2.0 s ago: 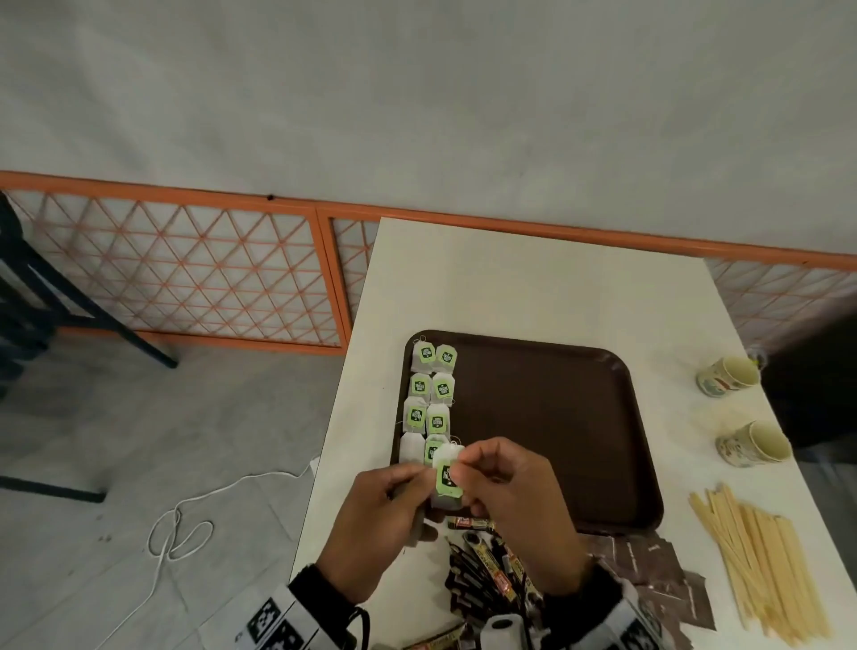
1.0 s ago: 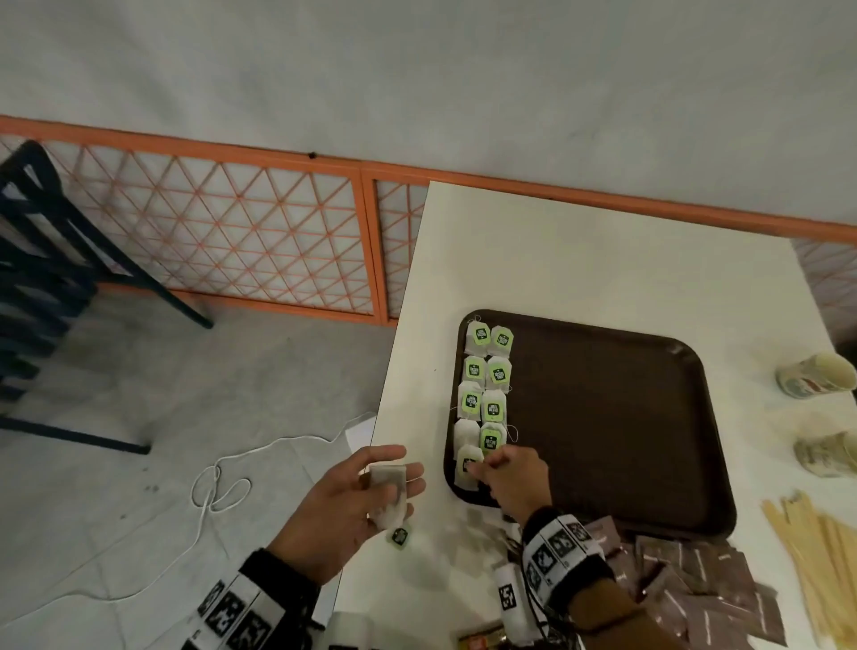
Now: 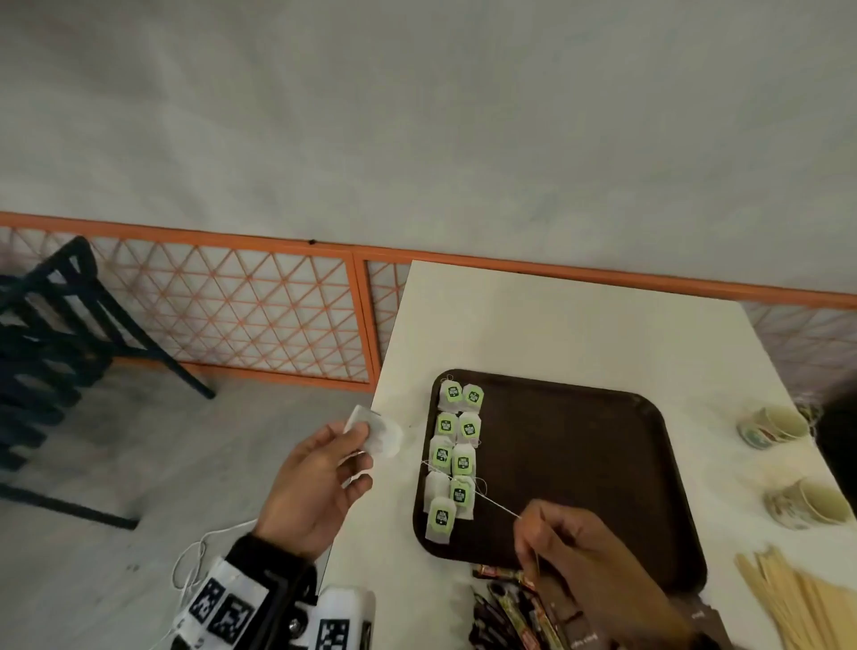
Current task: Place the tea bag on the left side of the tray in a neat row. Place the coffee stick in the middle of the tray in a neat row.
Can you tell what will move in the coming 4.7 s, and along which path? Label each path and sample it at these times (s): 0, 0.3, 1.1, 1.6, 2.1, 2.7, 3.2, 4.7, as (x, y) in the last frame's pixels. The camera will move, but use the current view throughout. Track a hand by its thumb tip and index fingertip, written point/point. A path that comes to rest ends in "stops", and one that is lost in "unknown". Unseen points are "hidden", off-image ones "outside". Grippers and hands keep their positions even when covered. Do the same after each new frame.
white tea bag with green tag: (374, 433) (416, 453) (443, 447) (445, 454) (459, 454) (462, 522) (465, 529) (465, 529)
bunch of coffee sticks: (512, 617) (512, 617) (512, 617) (512, 617) (512, 617) (512, 617) (512, 617) (493, 545)
left hand: (368, 427)/(362, 431) (411, 465)/(413, 439) (435, 450)/(439, 445) (436, 463)/(443, 456) (450, 465)/(449, 466) (396, 533)/(397, 540) (441, 573)/(433, 579) (495, 542)/(476, 537)
right hand: (518, 514)/(520, 559) (562, 446)/(541, 481) (458, 443)/(452, 443) (455, 451)/(451, 450) (463, 458)/(458, 461) (461, 527)/(482, 510) (590, 592)/(589, 602) (503, 579)/(499, 545)

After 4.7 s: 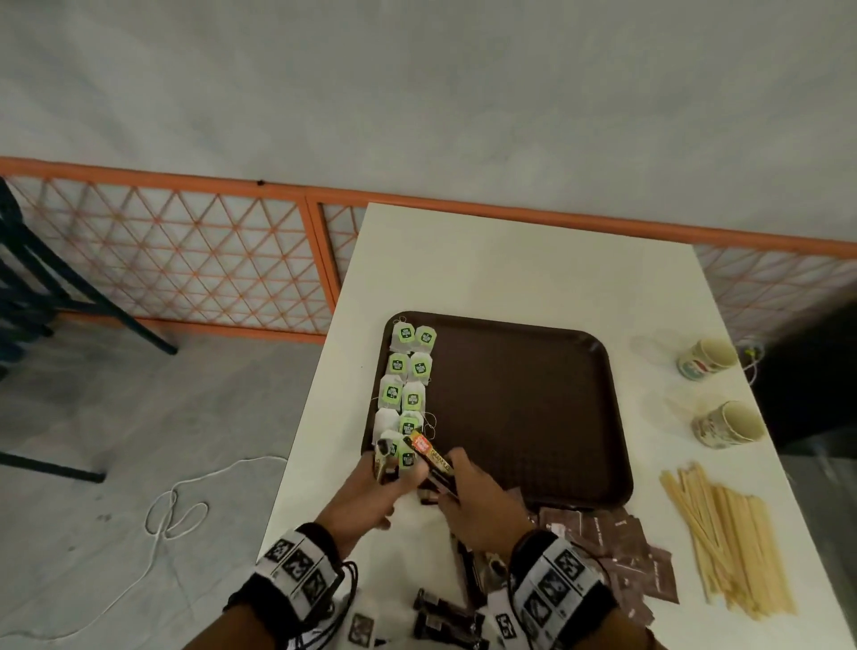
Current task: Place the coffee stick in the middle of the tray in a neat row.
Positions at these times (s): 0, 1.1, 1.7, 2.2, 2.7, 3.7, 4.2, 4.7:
bunch of coffee sticks: (412, 458) (406, 377) (378, 340) (378, 333) (390, 317) (364, 308) (379, 285) (418, 291)
orange and gold coffee stick: hidden (462, 413) (464, 395) (462, 368) (449, 384) (464, 332) (458, 323) (458, 323)
left hand: (427, 462)/(414, 462) (439, 384)/(441, 394) (429, 367)/(434, 383) (428, 368)/(428, 375) (425, 375)/(422, 378) (393, 371)/(391, 386) (409, 358)/(415, 356) (443, 364)/(444, 377)
right hand: (439, 498)/(438, 469) (467, 392)/(454, 378) (450, 393)/(447, 392) (470, 369)/(465, 376) (456, 393)/(445, 399) (465, 337)/(459, 328) (426, 319)/(426, 335) (433, 388)/(440, 354)

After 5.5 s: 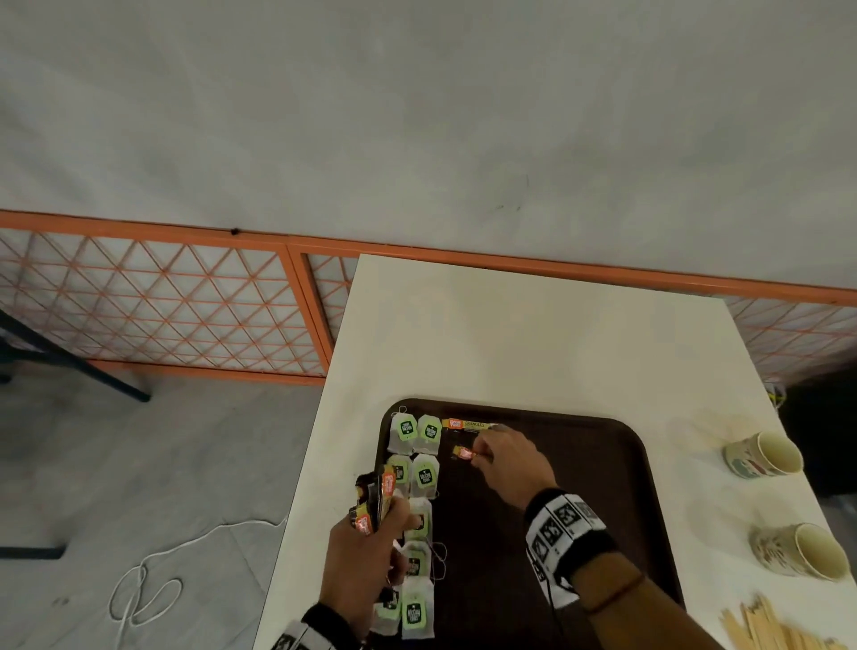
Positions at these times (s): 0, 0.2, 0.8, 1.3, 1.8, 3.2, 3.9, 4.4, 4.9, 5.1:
bunch of coffee sticks: (375, 504) (357, 513) (364, 506) (383, 516) (416, 551) (367, 521) (406, 538) (426, 555) (361, 570) (363, 569)
orange and gold coffee stick: (473, 456) (466, 447) (463, 429) stops
orange and gold coffee stick: hidden hidden hidden (395, 493) (459, 513) (464, 443) stops
orange and gold coffee stick: hidden hidden hidden hidden hidden hidden (461, 516) (468, 538) (483, 490) (473, 479)
left hand: (406, 500)/(413, 511) (393, 512)/(399, 536) (401, 501)/(401, 512) (417, 517)/(431, 514) (457, 548)/(444, 578) (405, 512)/(404, 537) (443, 532)/(468, 538) (449, 558)/(442, 579) (388, 563)/(386, 592) (393, 558)/(388, 589)
right hand: (472, 454)/(475, 453) (466, 447)/(468, 436) (467, 438)/(460, 435) (425, 457)/(419, 458) (471, 500)/(472, 505) (466, 446)/(459, 440) (478, 496)/(474, 511) (493, 521)/(483, 524) (508, 493)/(508, 495) (476, 486)/(471, 485)

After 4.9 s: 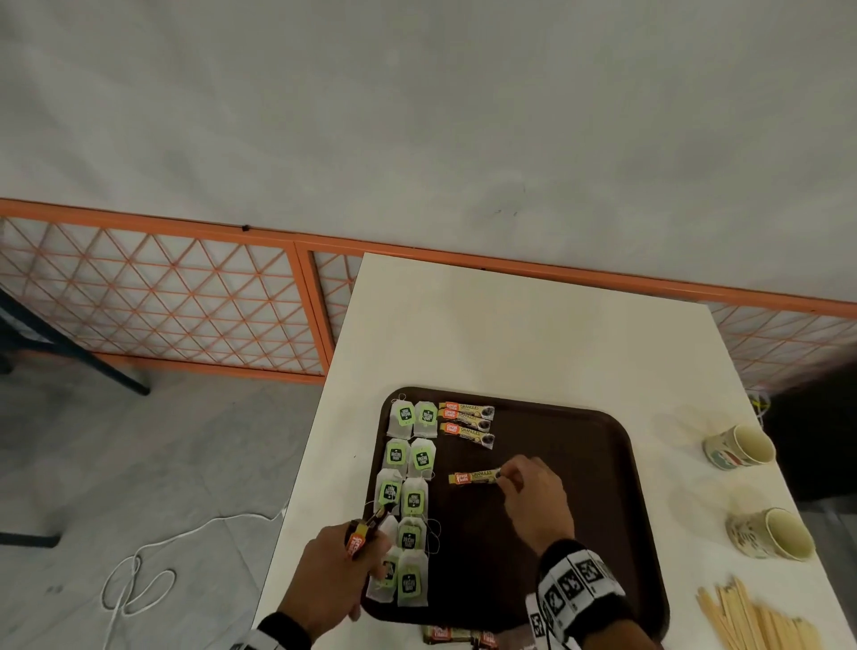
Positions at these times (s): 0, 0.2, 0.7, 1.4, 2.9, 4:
bunch of coffee sticks: (363, 535) (365, 533) (362, 526) (409, 539) hidden hidden
orange and gold coffee stick: (477, 477) (467, 467) (457, 447) stops
orange and gold coffee stick: hidden hidden hidden (456, 539) (473, 483) (460, 460)
left hand: (388, 530)/(385, 556) (394, 523)/(388, 552) (387, 526)/(400, 537) (444, 528)/(453, 549) (402, 508)/(406, 519) (393, 500)/(402, 521)
right hand: (501, 476)/(500, 478) (471, 469)/(466, 469) (459, 455)/(455, 455) (487, 500)/(469, 511) (495, 486)/(489, 489) (466, 466)/(453, 451)

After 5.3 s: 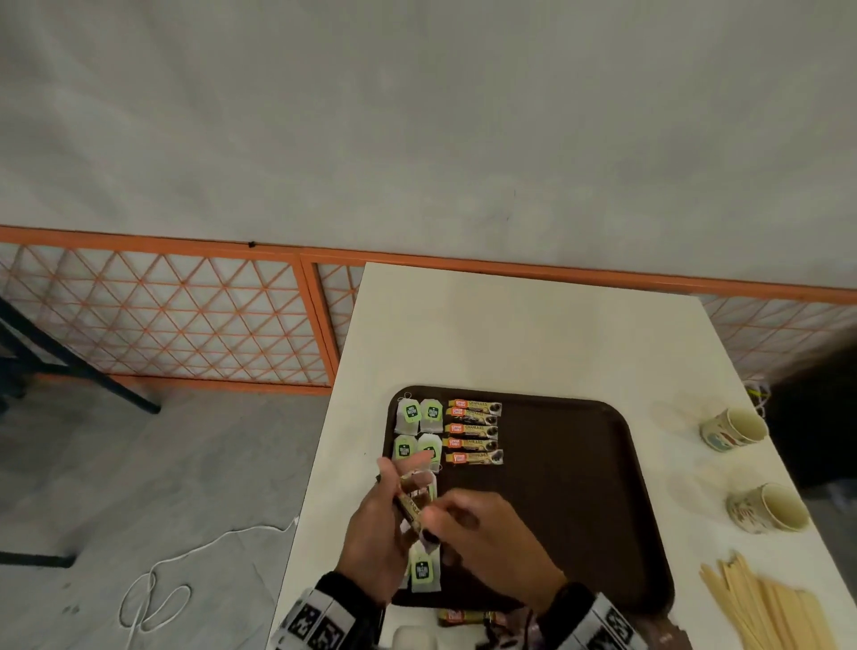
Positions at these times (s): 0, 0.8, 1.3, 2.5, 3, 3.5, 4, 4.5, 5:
orange and gold coffee stick: (412, 513) (489, 489) (471, 483) (478, 476) stops
bunch of coffee sticks: hidden hidden hidden outside outside (386, 632) (441, 524) (436, 545) (385, 544)
orange and gold coffee stick: hidden hidden hidden hidden hidden (465, 641) (479, 556) (487, 558) (479, 517)
left hand: (385, 456)/(432, 457) (431, 512)/(431, 529) (395, 555)/(394, 576) outside outside outside (456, 518)/(475, 516) (463, 541)/(467, 554) (408, 533)/(409, 552)
right hand: (423, 511)/(427, 534) (510, 491)/(502, 503) (474, 480)/(472, 476) outside/(490, 630) outside/(455, 615) outside/(464, 633) (452, 581)/(463, 544) (465, 574)/(473, 556) (505, 516)/(510, 512)

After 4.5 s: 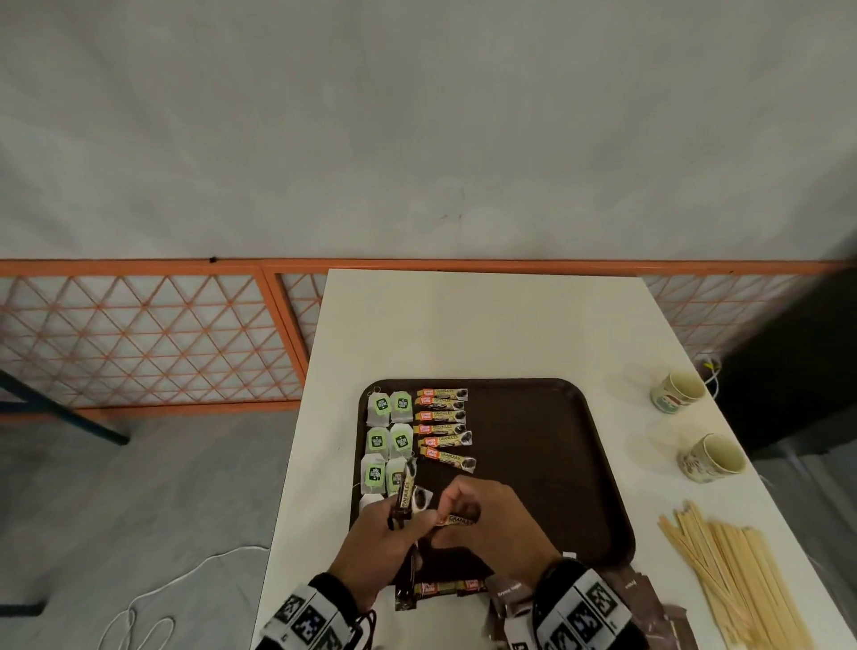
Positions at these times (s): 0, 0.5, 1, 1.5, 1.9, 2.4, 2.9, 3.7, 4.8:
bunch of coffee sticks: (406, 516) (359, 525) (332, 529) (339, 507) (370, 512) (378, 504) (331, 535) (336, 516) (373, 533)
orange and gold coffee stick: (453, 520) (451, 495) (445, 474) stops
orange and gold coffee stick: hidden hidden hidden hidden (418, 514) (442, 515) (458, 505) (426, 485) (446, 489)
left hand: (431, 509)/(435, 521) (381, 512)/(383, 530) (354, 511)/(356, 526) (343, 475)/(361, 489) (367, 465)/(406, 483) (414, 499)/(413, 521) (367, 542)/(353, 562) (374, 529)/(359, 543) (409, 529)/(410, 550)
right hand: (433, 537)/(440, 519) (475, 490)/(479, 486) (451, 476)/(445, 473) (346, 567)/(368, 543) (427, 517)/(426, 526) (463, 505)/(456, 518) (484, 494)/(491, 497) (412, 477)/(418, 479) (479, 511)/(475, 531)

